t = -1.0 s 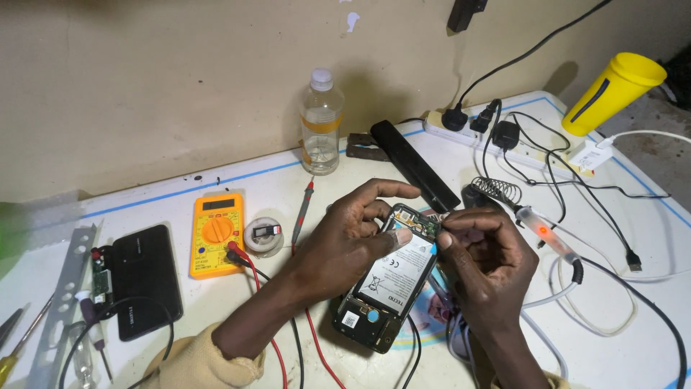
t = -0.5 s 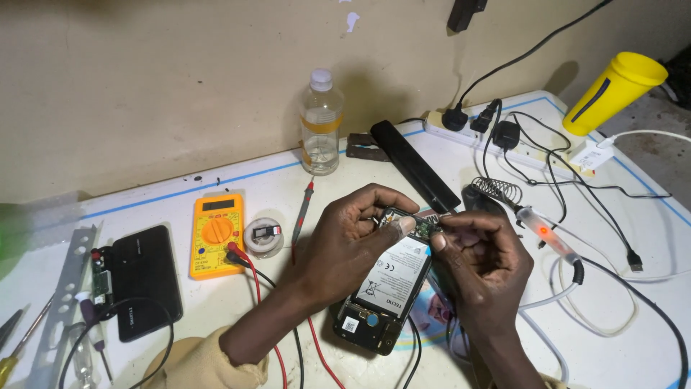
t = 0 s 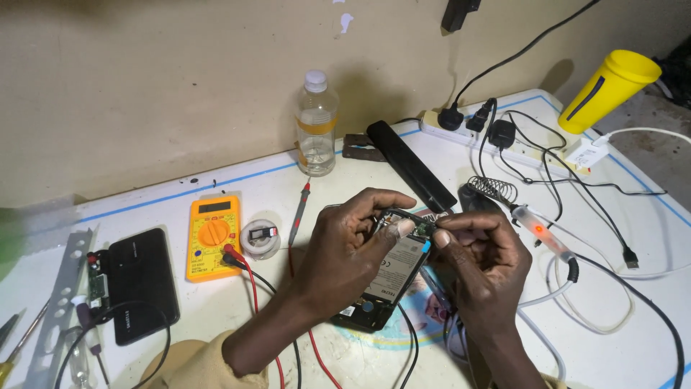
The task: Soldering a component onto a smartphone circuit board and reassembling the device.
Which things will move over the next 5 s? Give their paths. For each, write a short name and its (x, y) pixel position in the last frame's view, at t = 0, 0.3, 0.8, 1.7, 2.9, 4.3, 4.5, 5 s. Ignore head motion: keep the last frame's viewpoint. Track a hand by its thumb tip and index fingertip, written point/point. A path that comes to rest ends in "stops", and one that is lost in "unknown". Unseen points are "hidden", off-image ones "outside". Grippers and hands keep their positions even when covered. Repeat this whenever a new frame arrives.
opened smartphone with exposed battery: (390, 271) (396, 266) (414, 241) (431, 253) (369, 322) (372, 325) stops
left hand: (411, 224)/(414, 208) (414, 227)/(419, 212) (422, 232)/(429, 208) (429, 243)/(435, 231) (376, 267)/(384, 258) (396, 292)/(393, 264) (396, 291)/(393, 267) (399, 293)/(400, 275)
right hand: (443, 237)/(449, 229) (445, 239)/(448, 227) (458, 239)/(458, 228) (458, 262)/(459, 232) (398, 277)/(397, 259) (408, 274)/(409, 271) (408, 276)/(408, 270) (406, 282)/(410, 274)

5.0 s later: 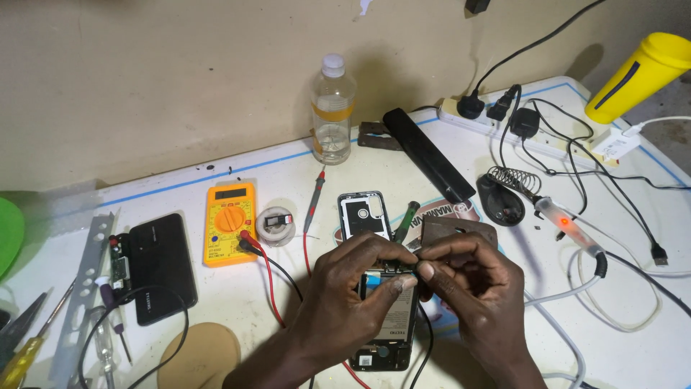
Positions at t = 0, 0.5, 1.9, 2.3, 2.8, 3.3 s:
opened smartphone with exposed battery: (387, 311) (387, 313) (392, 325) (393, 329) (389, 294) (395, 296)
left hand: (414, 279)/(416, 261) (395, 276)/(411, 255) (399, 268)/(405, 246) (401, 271)/(405, 247) (382, 243)/(380, 227) (390, 251)/(389, 233)

